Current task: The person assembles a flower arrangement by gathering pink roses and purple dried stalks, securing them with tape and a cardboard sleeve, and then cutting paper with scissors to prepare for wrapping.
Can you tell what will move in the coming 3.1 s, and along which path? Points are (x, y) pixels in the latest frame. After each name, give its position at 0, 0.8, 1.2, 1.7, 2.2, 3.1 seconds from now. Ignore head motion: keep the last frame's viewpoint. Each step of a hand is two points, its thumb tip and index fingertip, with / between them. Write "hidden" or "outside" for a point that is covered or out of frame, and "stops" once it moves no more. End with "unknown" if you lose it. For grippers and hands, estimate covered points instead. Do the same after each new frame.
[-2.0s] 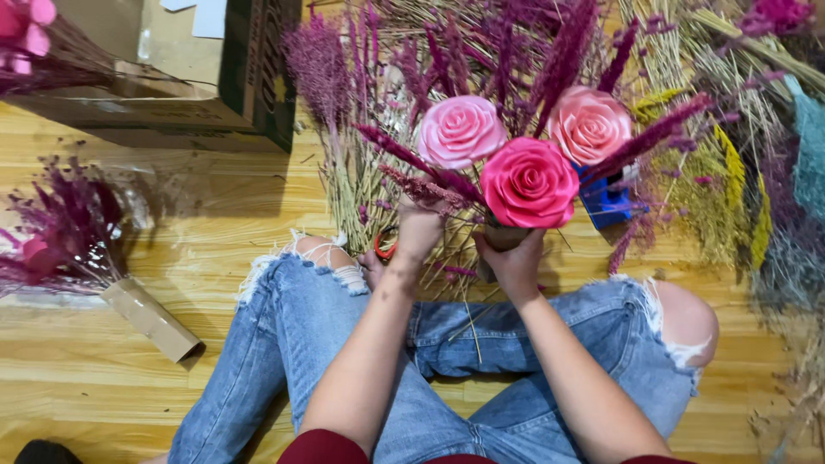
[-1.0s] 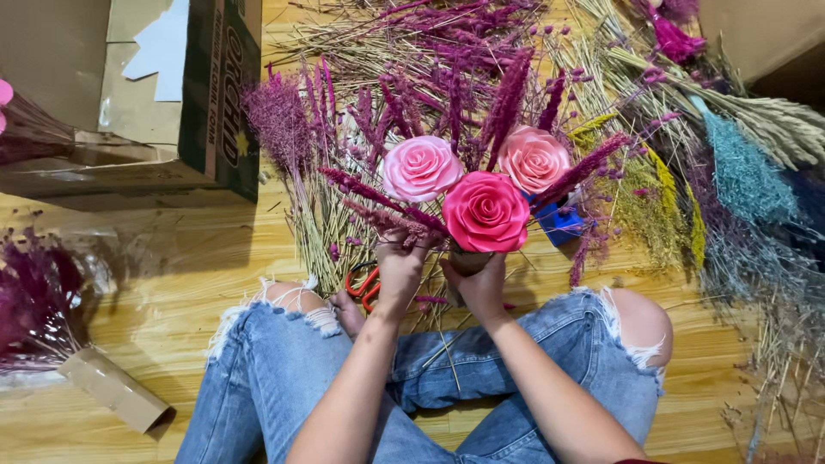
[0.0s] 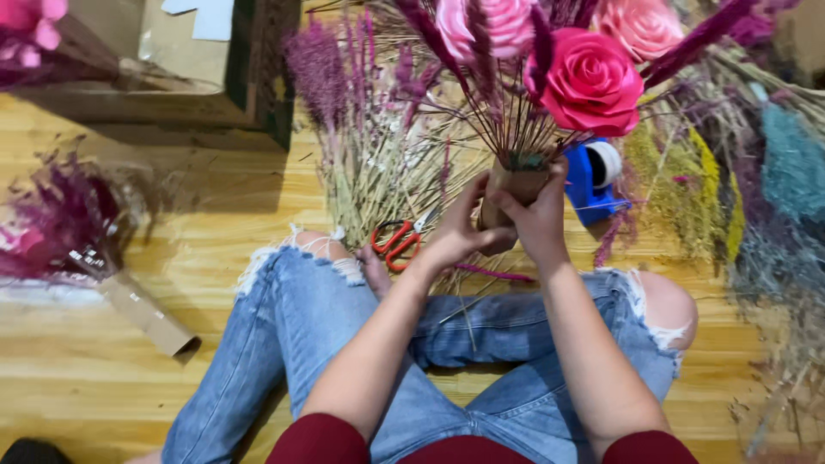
bouquet of three pink roses and purple stalks in a cardboard sleeve: (541, 90) (436, 76) (439, 77) (443, 81) (427, 71) (414, 112)
blue tape dispenser: (593, 180) (593, 180) (593, 180) (601, 178) (588, 180) (639, 181)
left hand: (517, 247)/(496, 179) (441, 212)/(417, 173) (455, 216)/(428, 175) (465, 218)/(441, 186) (458, 203)/(438, 178) (468, 227)/(468, 185)
right hand: (490, 201)/(537, 163) (505, 251)/(506, 243) (611, 165)/(634, 153) (611, 231)/(627, 195) (591, 200)/(606, 192) (633, 204)/(657, 204)

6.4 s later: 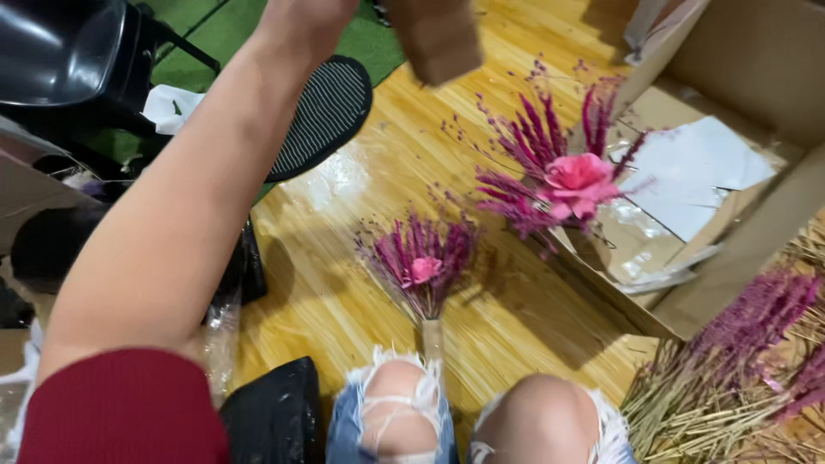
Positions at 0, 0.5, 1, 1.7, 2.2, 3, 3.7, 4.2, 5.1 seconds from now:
bouquet of three pink roses and purple stalks in a cardboard sleeve: hidden (438, 3) (418, 74) outside outside outside outside outside outside
blue tape dispenser: hidden hidden (394, 166) (495, 37) outside outside outside outside outside

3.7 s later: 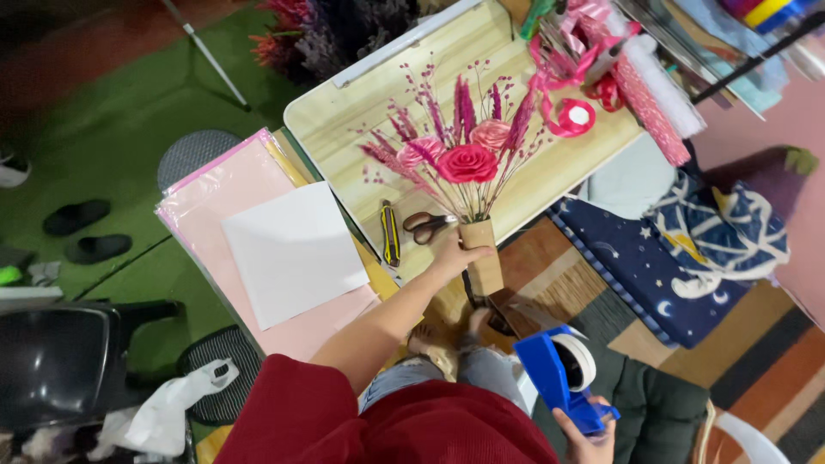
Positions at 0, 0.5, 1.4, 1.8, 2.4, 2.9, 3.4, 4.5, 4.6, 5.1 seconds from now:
bouquet of three pink roses and purple stalks in a cardboard sleeve: (464, 174) (455, 149) (457, 152) (457, 152) (457, 152) (453, 149) (452, 130) (450, 143) stops
blue tape dispenser: (562, 374) (580, 235) (553, 129) stops
white paper sheet: (294, 254) (294, 254) (294, 254) (294, 254) (294, 254) (299, 241) (426, 230) (463, 219) (465, 220) (472, 216)
left hand: (496, 256)/(481, 241) (512, 187)/(485, 191) (467, 235)/(440, 232) (439, 260)/(425, 262) (371, 272)/(342, 265) (358, 269)/(360, 270) (476, 294)/(481, 280) (453, 260)/(431, 265) (451, 254)/(439, 259) (451, 245)/(443, 252)
right hand: (557, 416)/(592, 408) (593, 272)/(615, 247) (549, 148)/(577, 127) (549, 150)/(591, 132) (508, 227)/(499, 216) (478, 222)/(499, 183) (482, 189)/(498, 169) (474, 203)/(488, 178) (475, 202)/(488, 176) (480, 199)/(492, 174)

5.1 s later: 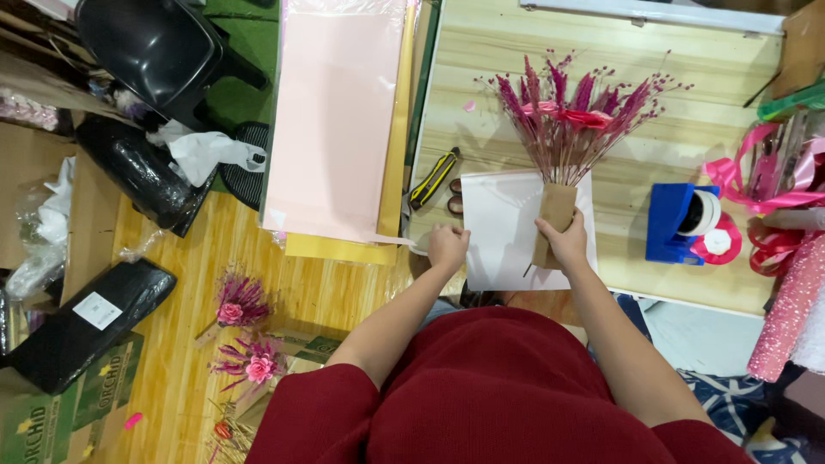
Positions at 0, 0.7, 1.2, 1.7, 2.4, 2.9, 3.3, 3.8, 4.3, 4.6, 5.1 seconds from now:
white paper sheet: (518, 229) (505, 229) (366, 185) (359, 184) (347, 162) (349, 159) (346, 156) (332, 151) (327, 152) (325, 151) (338, 139)
left hand: (474, 235)/(463, 235) (467, 228)/(459, 231) (325, 215)/(322, 223) (328, 211)/(326, 212) (340, 208)/(320, 195) (324, 200)/(319, 192) (325, 199)/(319, 192) (328, 201)/(314, 188) (328, 197)/(314, 184) (326, 196)/(314, 183) (326, 226)/(310, 220)
right hand: (534, 222)/(572, 210) (541, 226)/(579, 213) (529, 227)/(564, 201) (353, 255)/(353, 236) (359, 218)/(346, 202) (355, 241)/(348, 214) (351, 243)/(342, 211) (337, 224)/(326, 201) (331, 207)/(323, 193) (335, 205)/(327, 190) (378, 165)/(368, 159)

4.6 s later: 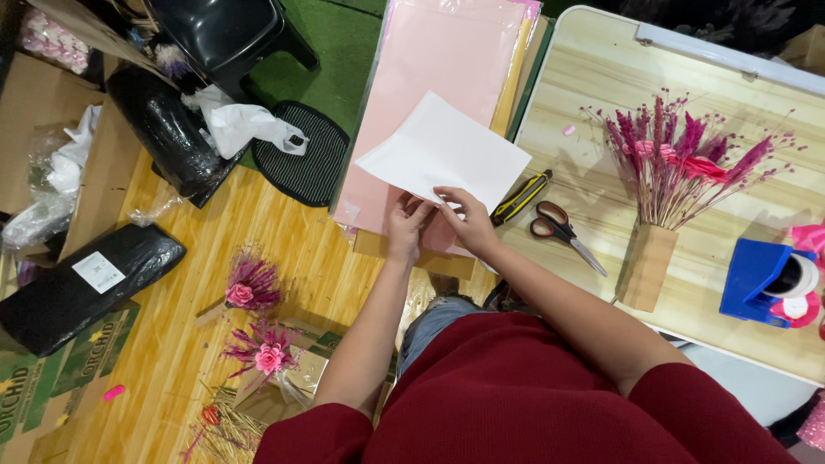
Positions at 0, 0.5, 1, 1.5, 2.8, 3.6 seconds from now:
bouquet of three pink roses and purple stalks in a cardboard sleeve: (666, 191) (666, 191) (666, 191) (679, 194) (716, 189) (716, 189)
white paper sheet: (443, 155) (468, 145) (531, 231) (563, 254) (642, 280) (642, 280)
white paper sheet: hidden (406, 188) (426, 174) stops
dark brown-handled scissors: (565, 232) (565, 232) (565, 232) (565, 232) (564, 237) (581, 287)
left hand: (437, 201)/(417, 184) (412, 229)/(393, 220) (473, 224)/(472, 232) (526, 256)/(512, 228) (566, 236)/(569, 232) (568, 309)/(550, 290)
right hand: (441, 211)/(434, 194) (502, 179)/(495, 171) (569, 289)/(563, 290) (643, 272)/(682, 264) (669, 313)/(680, 308) (623, 306)/(626, 308)

